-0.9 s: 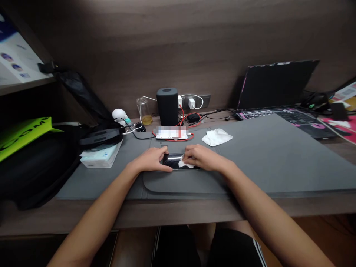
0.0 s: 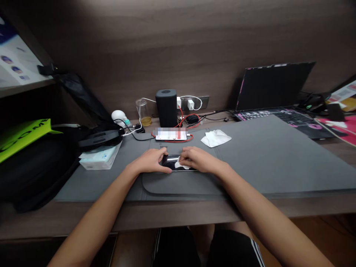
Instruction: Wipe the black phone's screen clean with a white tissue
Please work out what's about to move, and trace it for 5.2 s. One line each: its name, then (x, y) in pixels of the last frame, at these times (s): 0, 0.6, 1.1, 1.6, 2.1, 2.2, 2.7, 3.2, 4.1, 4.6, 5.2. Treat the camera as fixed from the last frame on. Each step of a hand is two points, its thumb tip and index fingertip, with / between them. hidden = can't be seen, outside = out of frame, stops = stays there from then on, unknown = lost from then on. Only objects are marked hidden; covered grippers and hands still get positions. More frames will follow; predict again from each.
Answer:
small crumpled white tissue: (180, 165) (178, 164) (182, 162) (189, 163) (195, 163) (185, 163) (190, 163) (191, 162) (184, 165) (166, 157) (181, 163)
right hand: (183, 161)/(183, 164) (182, 161)/(182, 164) (184, 160)/(186, 163) (189, 161)/(190, 163) (195, 161)/(194, 163) (187, 161)/(188, 164) (190, 160)/(190, 163) (189, 161)/(188, 163) (185, 162)/(183, 165) (169, 161)/(165, 158) (183, 162)/(181, 166)

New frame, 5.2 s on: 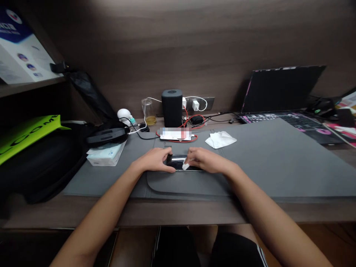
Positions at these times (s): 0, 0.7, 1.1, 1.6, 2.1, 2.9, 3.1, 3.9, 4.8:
small crumpled white tissue: (186, 165) (185, 165) (182, 166) (191, 166) (185, 163) (171, 162) (187, 161) (188, 161) (176, 159)
right hand: (188, 163)/(185, 167) (187, 162)/(185, 166) (186, 164)/(183, 168) (195, 164)/(192, 168) (190, 162)/(188, 165) (175, 162)/(174, 164) (190, 161)/(188, 163) (191, 171)/(184, 163) (176, 175)/(171, 163)

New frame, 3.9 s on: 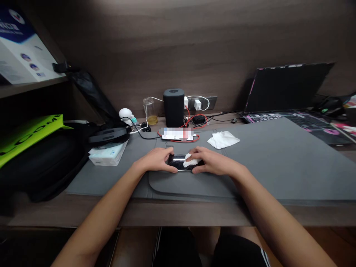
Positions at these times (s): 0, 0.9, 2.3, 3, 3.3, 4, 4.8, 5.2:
small crumpled white tissue: (190, 161) (178, 159) (180, 160) (176, 162) (196, 161) (193, 161) (193, 163) (187, 163)
right hand: (193, 171)/(187, 163) (179, 175)/(173, 163) (180, 172)/(174, 163) (180, 164)/(180, 166) (197, 162)/(199, 163) (195, 162)/(195, 164) (190, 161)/(192, 163) (187, 163)/(189, 164)

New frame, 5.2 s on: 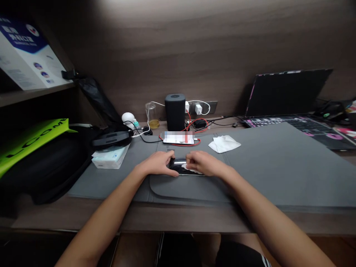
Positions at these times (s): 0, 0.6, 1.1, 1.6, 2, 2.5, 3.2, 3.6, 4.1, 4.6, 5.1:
small crumpled white tissue: (186, 167) (179, 166) (176, 164) (204, 168) (180, 165) (189, 164) (188, 164) (196, 165) (194, 166) (182, 168) (180, 167)
right hand: (187, 167)/(189, 168) (182, 166)/(185, 167) (179, 165)/(181, 168) (200, 165)/(201, 168) (182, 166)/(182, 168) (189, 165)/(190, 168) (191, 163)/(189, 166) (196, 165)/(194, 167) (196, 167)/(194, 169) (186, 166)/(184, 169) (184, 167)/(183, 169)

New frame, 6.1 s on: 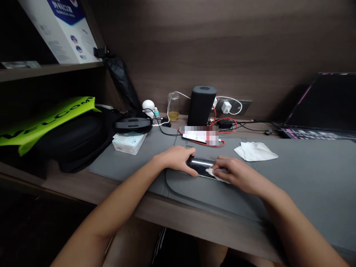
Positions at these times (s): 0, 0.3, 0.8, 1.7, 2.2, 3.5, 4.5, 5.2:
small crumpled white tissue: (211, 171) (212, 172) (217, 170) (204, 168) (206, 167) (226, 174) (198, 167) (198, 166)
right hand: (214, 171)/(215, 175) (213, 170)/(216, 176) (217, 169)/(219, 174) (205, 166)/(208, 173) (208, 166)/(208, 172) (224, 169)/(226, 176) (204, 169)/(198, 171) (204, 171)/(197, 167)

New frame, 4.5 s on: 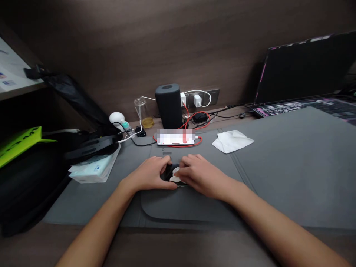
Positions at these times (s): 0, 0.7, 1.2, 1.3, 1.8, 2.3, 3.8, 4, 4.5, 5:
small crumpled white tissue: (176, 175) (175, 174) (182, 172) (173, 174) (193, 171) (172, 174) (195, 167) (200, 167) (204, 170) (188, 174)
right hand: (182, 176)/(177, 179) (180, 179)/(175, 176) (185, 172)/(185, 175) (179, 178)/(175, 176) (195, 171)/(193, 173) (176, 180)/(172, 177) (197, 170)/(193, 171) (201, 170)/(197, 170) (206, 183)/(197, 173) (190, 179)/(185, 177)

